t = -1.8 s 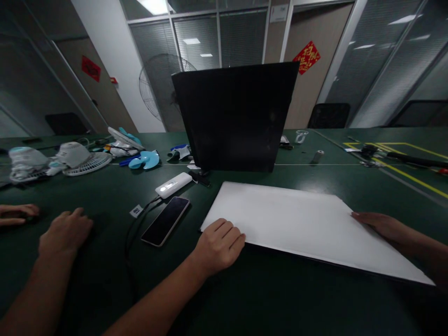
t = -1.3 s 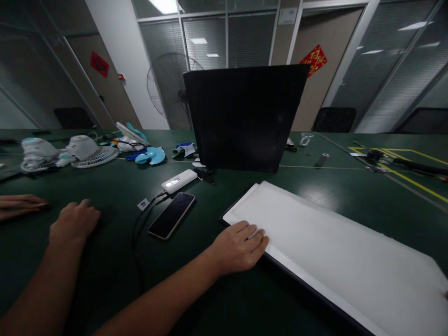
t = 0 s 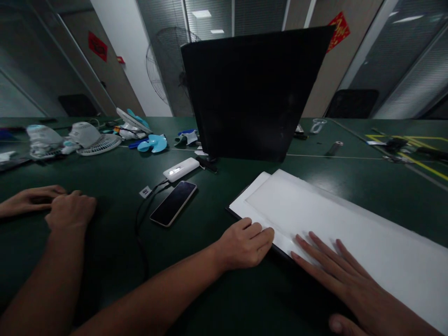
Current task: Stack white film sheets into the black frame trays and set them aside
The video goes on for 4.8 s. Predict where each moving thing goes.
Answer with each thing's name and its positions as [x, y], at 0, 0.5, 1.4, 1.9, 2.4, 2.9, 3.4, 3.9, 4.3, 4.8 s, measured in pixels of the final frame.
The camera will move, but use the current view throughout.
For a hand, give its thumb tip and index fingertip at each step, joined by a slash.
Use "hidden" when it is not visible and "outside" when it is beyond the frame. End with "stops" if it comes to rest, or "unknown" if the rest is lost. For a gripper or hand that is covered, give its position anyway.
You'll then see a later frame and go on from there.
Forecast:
black frame tray: [283, 257] [304, 268] [361, 270] [369, 259] [379, 258] [343, 221] [326, 221] [322, 218] stops
stack of white film sheets: [339, 235] [346, 236] [419, 216] [440, 212] outside outside outside outside outside outside
left hand: [272, 241]/[270, 239] [272, 246]/[274, 244] [272, 246]/[285, 240] [259, 230]/[273, 225] [256, 240]/[276, 236] [237, 237]/[266, 227] [242, 243]/[262, 239] [248, 235]/[268, 228] [255, 240]/[266, 214] [250, 216]/[241, 195]
right hand: [324, 320]/[299, 260] [316, 294]/[294, 249] [366, 221]/[352, 209] [393, 219]/[377, 205] [399, 217]/[391, 199] [407, 217]/[397, 208] [403, 221]/[402, 210] unknown

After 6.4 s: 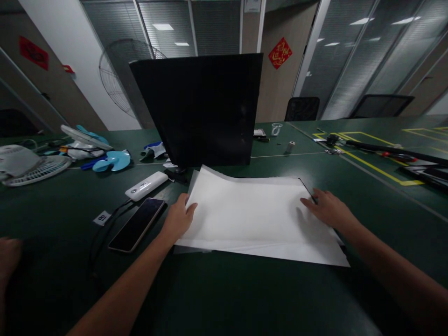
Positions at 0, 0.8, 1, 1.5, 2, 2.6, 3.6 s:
black frame tray: [304, 187] [304, 187] [304, 187] [304, 187] [304, 187] [304, 187] [304, 176]
stack of white film sheets: [252, 215] [254, 214] [253, 213] [257, 210] [257, 210] [254, 213] [259, 206]
left hand: [195, 203]/[192, 200] [207, 227]/[202, 199] [208, 256]/[216, 219] [209, 247]/[213, 214] [219, 245]/[217, 211] [224, 243]/[213, 208] [221, 240]/[212, 210]
right hand: [301, 199]/[310, 195] [296, 262]/[284, 222] [298, 255]/[286, 225] [294, 221]/[285, 209] [222, 179]/[227, 177] [232, 190]/[234, 175] [305, 178]/[305, 182]

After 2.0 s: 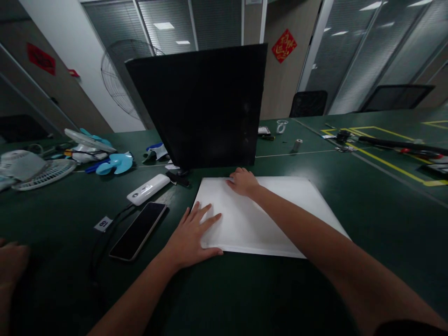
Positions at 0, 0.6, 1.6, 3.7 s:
black frame tray: [258, 232] [258, 232] [311, 180] [377, 227]
stack of white film sheets: [262, 215] [256, 218] [264, 210] [418, 211]
left hand: [222, 254]/[220, 216] [227, 252]/[216, 212] [224, 248]/[215, 215] [344, 207]/[350, 203]
right hand: [224, 182]/[230, 178] [236, 193]/[237, 176] [314, 180]/[314, 184] [387, 235]/[368, 211]

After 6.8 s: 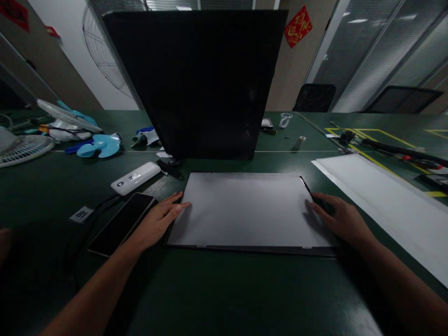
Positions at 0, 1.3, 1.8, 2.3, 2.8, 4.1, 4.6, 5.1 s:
stack of white film sheets: [392, 201] [392, 201] [370, 181] [353, 180] stops
matte white film sheet: hidden hidden hidden [354, 179] [287, 209] [242, 214] stops
right hand: [312, 206]/[311, 195] [310, 204]/[303, 189] [347, 197]/[358, 193] [353, 198]/[360, 200] [287, 235]/[267, 224] unknown

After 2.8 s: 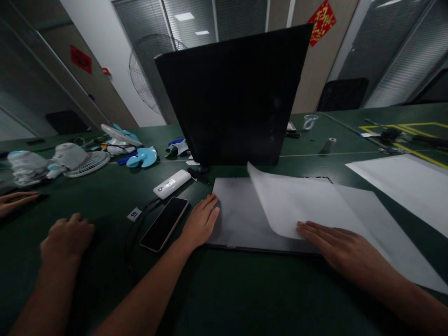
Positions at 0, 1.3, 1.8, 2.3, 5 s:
matte white film sheet: [326, 215] [276, 218] [276, 218] [276, 218] hidden

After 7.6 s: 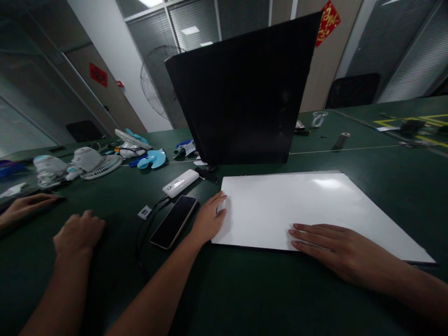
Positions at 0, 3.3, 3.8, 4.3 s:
black frame tray: [287, 251] hidden hidden [344, 241]
left hand: [224, 210]/[229, 197] [229, 209]/[234, 199] [231, 211]/[234, 195] [215, 197]/[214, 186]

